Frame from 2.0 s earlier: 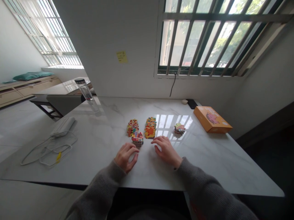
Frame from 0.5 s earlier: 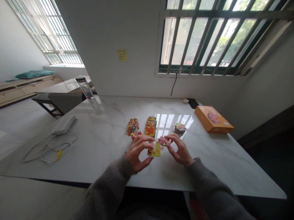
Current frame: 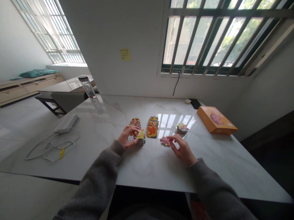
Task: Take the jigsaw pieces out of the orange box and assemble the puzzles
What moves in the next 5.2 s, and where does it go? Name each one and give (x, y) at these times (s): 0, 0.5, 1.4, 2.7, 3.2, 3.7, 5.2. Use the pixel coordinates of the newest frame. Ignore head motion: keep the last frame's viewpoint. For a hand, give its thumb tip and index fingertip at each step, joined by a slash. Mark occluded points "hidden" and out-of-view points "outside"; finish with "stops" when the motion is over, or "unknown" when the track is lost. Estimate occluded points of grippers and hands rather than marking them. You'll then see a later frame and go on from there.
pink jigsaw piece: (164, 141) (164, 140) (157, 153) (183, 127) stops
pink and yellow jigsaw piece: hidden hidden (167, 141) (168, 141) (168, 138) (169, 143) (140, 135)
left hand: (137, 139)/(138, 134) (137, 142)/(139, 140) (155, 160)/(156, 146) (164, 147)/(166, 143) (166, 144)/(166, 140) (167, 141)/(166, 135) (138, 137)/(138, 135)
right hand: (171, 142)/(166, 139) (168, 144)/(166, 138) (163, 159)/(159, 154) (178, 138)/(175, 137) (176, 136)/(173, 133) (171, 142)/(168, 133) (173, 139)/(169, 138)

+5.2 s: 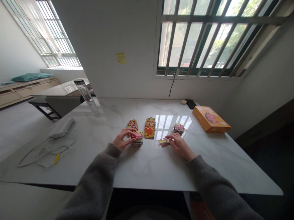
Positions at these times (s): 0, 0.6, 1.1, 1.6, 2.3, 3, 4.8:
brown and yellow jigsaw piece: (164, 142) (164, 142) (156, 147) (146, 143) (139, 134) stops
left hand: (135, 138)/(135, 136) (133, 136)/(134, 135) (154, 157)/(154, 149) (143, 146)/(143, 142) (134, 139)/(136, 137) (131, 134)/(128, 120) (135, 128)/(135, 118)
right hand: (169, 139)/(166, 138) (165, 146)/(162, 138) (156, 145)/(155, 140) (158, 140)/(156, 134) (162, 137)/(158, 131) (157, 145)/(152, 140) (158, 144)/(154, 140)

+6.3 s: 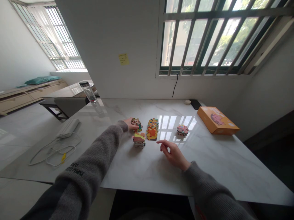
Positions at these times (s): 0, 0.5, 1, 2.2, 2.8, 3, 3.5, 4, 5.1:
stack of jigsaw edge pieces: (139, 140) (139, 140) (139, 140) (139, 140) (139, 140) (139, 140) (139, 140) (139, 139) (131, 132)
bunch of multicoloured jigsaw pieces: (136, 124) (133, 122) (130, 120) (166, 148) stops
brown and yellow jigsaw piece: (139, 136) (139, 136) (139, 136) (139, 136) (139, 136) (139, 136) (139, 136) (140, 135) (130, 129)
right hand: (162, 146)/(157, 144) (162, 146)/(156, 144) (162, 146)/(157, 143) (170, 142)/(171, 144) (167, 154)/(165, 138) stops

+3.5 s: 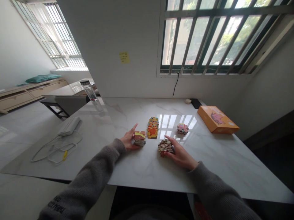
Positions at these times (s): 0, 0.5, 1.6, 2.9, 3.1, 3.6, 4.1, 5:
stack of jigsaw edge pieces: (140, 138) (140, 137) (131, 130) (131, 131) (128, 129) stops
bunch of multicoloured jigsaw pieces: (166, 147) (166, 147) (165, 147) (165, 147) (165, 147) (165, 148) (165, 147) (157, 146)
brown and yellow jigsaw piece: (140, 134) (140, 133) (131, 127) (131, 128) (128, 126) stops
left hand: (138, 148)/(136, 124) (140, 145)/(141, 127) (129, 136)/(138, 122) (131, 135)/(133, 127) (135, 133)/(138, 124) (145, 148)/(145, 136) (143, 145)/(143, 135) (158, 156)/(158, 135)
right hand: (165, 152)/(164, 136) (165, 152)/(164, 136) (165, 152)/(164, 136) (165, 152)/(164, 137) (165, 152)/(164, 137) (165, 152)/(164, 137) (165, 152)/(163, 137) (158, 148)/(157, 137)

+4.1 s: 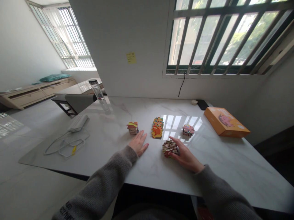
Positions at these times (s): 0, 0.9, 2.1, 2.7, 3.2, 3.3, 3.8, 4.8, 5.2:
bunch of multicoloured jigsaw pieces: (170, 147) (161, 146) (161, 146) (161, 146) (161, 146) (161, 146) (160, 144) (161, 150) (161, 152)
green and orange jigsaw piece: hidden (164, 153) (189, 128) stops
red striped jigsaw piece: hidden hidden hidden hidden hidden hidden (165, 149) (170, 143) (179, 138)
left hand: (147, 144)/(147, 135) (162, 156)/(163, 135) (162, 154)/(164, 138) (162, 154)/(164, 137) (162, 154)/(164, 137) (162, 153)/(164, 137) (163, 152)/(163, 137) (160, 150)/(161, 139) (160, 151)/(162, 139)
right hand: (169, 152)/(168, 137) (163, 148)/(162, 137) (193, 122)/(191, 122) (190, 129)/(188, 126) (184, 133)/(179, 132) (174, 140)/(170, 140) (167, 151)/(167, 151) (173, 139)/(171, 137) (182, 133)/(179, 133)

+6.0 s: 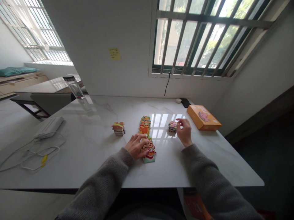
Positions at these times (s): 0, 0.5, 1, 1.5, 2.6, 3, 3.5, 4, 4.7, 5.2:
red and pale green jigsaw piece: (150, 155) (149, 154) (149, 152) (149, 147) (117, 123) stops
mint green jigsaw piece: (150, 159) (150, 159) (150, 159) (150, 159) (150, 159) (150, 159) (150, 159) (150, 154) (150, 152) (149, 151)
left hand: (148, 150)/(149, 142) (148, 160)/(148, 151) (146, 152)/(147, 149) (145, 151)/(148, 144) (114, 128)/(115, 121) (113, 128)/(114, 122) (136, 144)/(137, 141) (148, 161)/(148, 148) (146, 156)/(146, 149) (147, 155)/(148, 146)
right hand: (176, 124)/(173, 122) (150, 160)/(152, 153) (151, 151)/(154, 152) (154, 143)/(155, 144) (158, 141)/(155, 136) (158, 141)/(155, 136) (152, 153)/(149, 147) (153, 157)/(152, 150) (153, 156)/(151, 150) (154, 151)/(154, 150)

